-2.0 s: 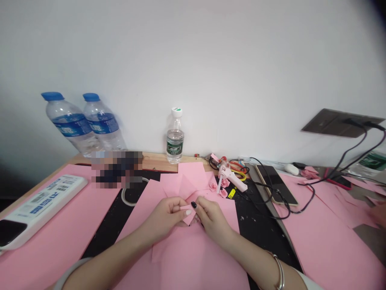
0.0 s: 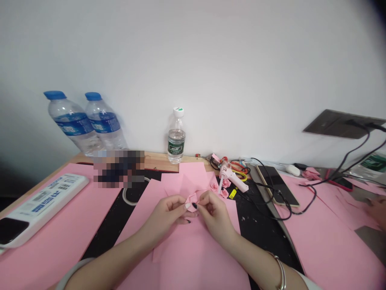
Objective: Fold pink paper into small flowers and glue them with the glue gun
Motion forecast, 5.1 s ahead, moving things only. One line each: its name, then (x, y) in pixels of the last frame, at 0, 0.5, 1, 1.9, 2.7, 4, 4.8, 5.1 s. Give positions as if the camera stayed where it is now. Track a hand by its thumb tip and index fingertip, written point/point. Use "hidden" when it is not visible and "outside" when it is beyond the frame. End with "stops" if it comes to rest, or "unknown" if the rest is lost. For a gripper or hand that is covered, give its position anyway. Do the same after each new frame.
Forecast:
small folded pink paper: (191, 202) (190, 202) (190, 200) (191, 205) (192, 203) (187, 209) (190, 218) (191, 218)
left hand: (194, 204)/(192, 208) (192, 203)/(190, 208) (193, 203)/(190, 208) (197, 207)/(190, 213) (195, 205)/(191, 212) (192, 212)/(191, 217) (195, 222)/(197, 229) (198, 220)/(195, 228)
right hand: (197, 204)/(203, 211) (198, 208)/(198, 217) (196, 208)/(194, 216) (196, 206)/(205, 217) (200, 203)/(199, 213) (193, 210)/(190, 206) (192, 211)/(195, 221) (196, 208)/(192, 219)

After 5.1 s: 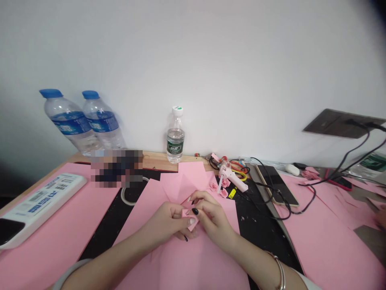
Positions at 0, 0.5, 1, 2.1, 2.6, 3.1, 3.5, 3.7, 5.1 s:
small folded pink paper: (190, 218) (190, 217) (191, 220) (189, 216) (189, 205) (191, 207) (188, 203) (189, 203) (190, 212)
left hand: (198, 219)/(194, 228) (198, 219)/(196, 226) (196, 225)/(192, 230) (197, 214)/(193, 223) (189, 199)/(189, 196) (194, 208)/(199, 196) (192, 207)/(191, 204) (191, 207)/(190, 204) (197, 210)/(187, 217)
right hand: (195, 208)/(191, 219) (204, 210)/(187, 219) (189, 211)/(196, 218) (193, 209)/(198, 221) (192, 211)/(189, 207) (189, 214)/(192, 208) (195, 207)/(190, 209) (197, 208)/(193, 211) (197, 206)/(200, 214)

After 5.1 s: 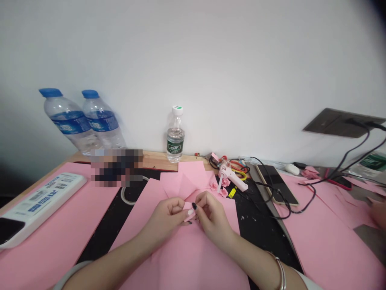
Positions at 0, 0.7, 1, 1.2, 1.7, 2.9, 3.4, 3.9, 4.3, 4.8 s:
small folded pink paper: (189, 211) (190, 210) (189, 210) (190, 210) (189, 212) (190, 209) (193, 212) (190, 204) stops
left hand: (196, 209)/(187, 216) (195, 208)/(192, 212) (195, 207)/(193, 210) (194, 208)/(194, 212) (194, 209)/(192, 212) (195, 205)/(191, 208) (196, 208)/(190, 212) (193, 204)/(186, 207) stops

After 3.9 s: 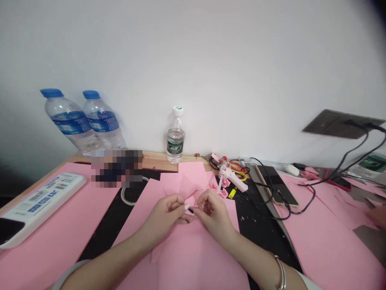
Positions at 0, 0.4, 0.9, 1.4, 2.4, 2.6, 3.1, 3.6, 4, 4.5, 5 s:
small folded pink paper: (190, 205) (189, 204) (188, 203) (188, 203) (189, 206) (189, 206) (186, 205) (188, 210) (187, 207) (187, 212) (190, 217)
left hand: (193, 204)/(186, 208) (193, 204)/(186, 208) (192, 203)/(184, 205) (193, 205)/(186, 207) (195, 209)/(188, 208) (194, 209)/(190, 205) (193, 211)/(190, 208) (194, 212)/(192, 214) (193, 208)/(177, 215) (192, 215)/(191, 220) (197, 220)/(193, 226)
right hand: (193, 206)/(199, 207) (194, 205)/(199, 209) (194, 207)/(199, 217) (193, 209)/(196, 214) (195, 209)/(205, 219) (197, 206)/(203, 218) (196, 205)/(197, 216) (195, 206)/(197, 217) (195, 211)/(192, 203) (193, 213)/(189, 212) (192, 212)/(194, 220)

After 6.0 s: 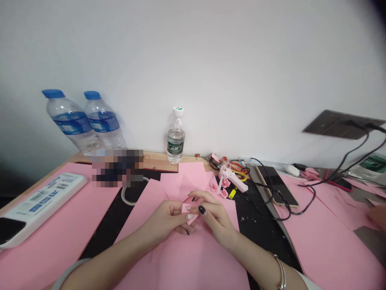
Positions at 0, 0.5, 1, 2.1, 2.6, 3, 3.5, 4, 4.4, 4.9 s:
small folded pink paper: (190, 213) (191, 224) (190, 211) (190, 208) (191, 205) (191, 206) (191, 205) (191, 209) stops
left hand: (197, 216)/(196, 221) (199, 229)/(196, 236) (195, 214)/(192, 219) (192, 210)/(191, 217) (187, 201)/(192, 215) (186, 202)/(191, 216) (189, 211)/(194, 209) (191, 210)/(191, 213) (190, 208)/(188, 209) (190, 207)/(184, 203)
right hand: (202, 209)/(188, 216) (190, 215)/(203, 228) (198, 202)/(199, 211) (194, 206)/(193, 209) (195, 204)/(195, 206) (195, 204)/(195, 207) (194, 204)/(194, 207) (192, 209)/(190, 211) (193, 205)/(193, 212) (192, 205)/(190, 209)

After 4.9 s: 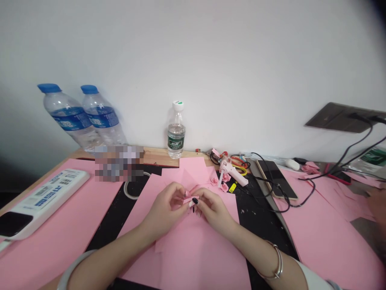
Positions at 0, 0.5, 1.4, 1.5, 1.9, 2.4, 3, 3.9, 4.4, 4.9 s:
small folded pink paper: (191, 201) (190, 200) (190, 215) (190, 214) (191, 211) (191, 201) (191, 201) (191, 205) (190, 204) (189, 202)
left hand: (192, 200)/(186, 197) (192, 199)/(186, 202) (191, 217)/(186, 216) (191, 214)/(186, 215) (194, 207)/(186, 210) unknown
right hand: (193, 198)/(192, 202) (193, 197)/(197, 203) (188, 208)/(197, 221) (189, 207)/(200, 217) (192, 202)/(205, 213) (193, 201)/(203, 209) (197, 199)/(198, 198) (197, 199)/(191, 201) (201, 208)/(188, 198) (202, 210)/(188, 199)

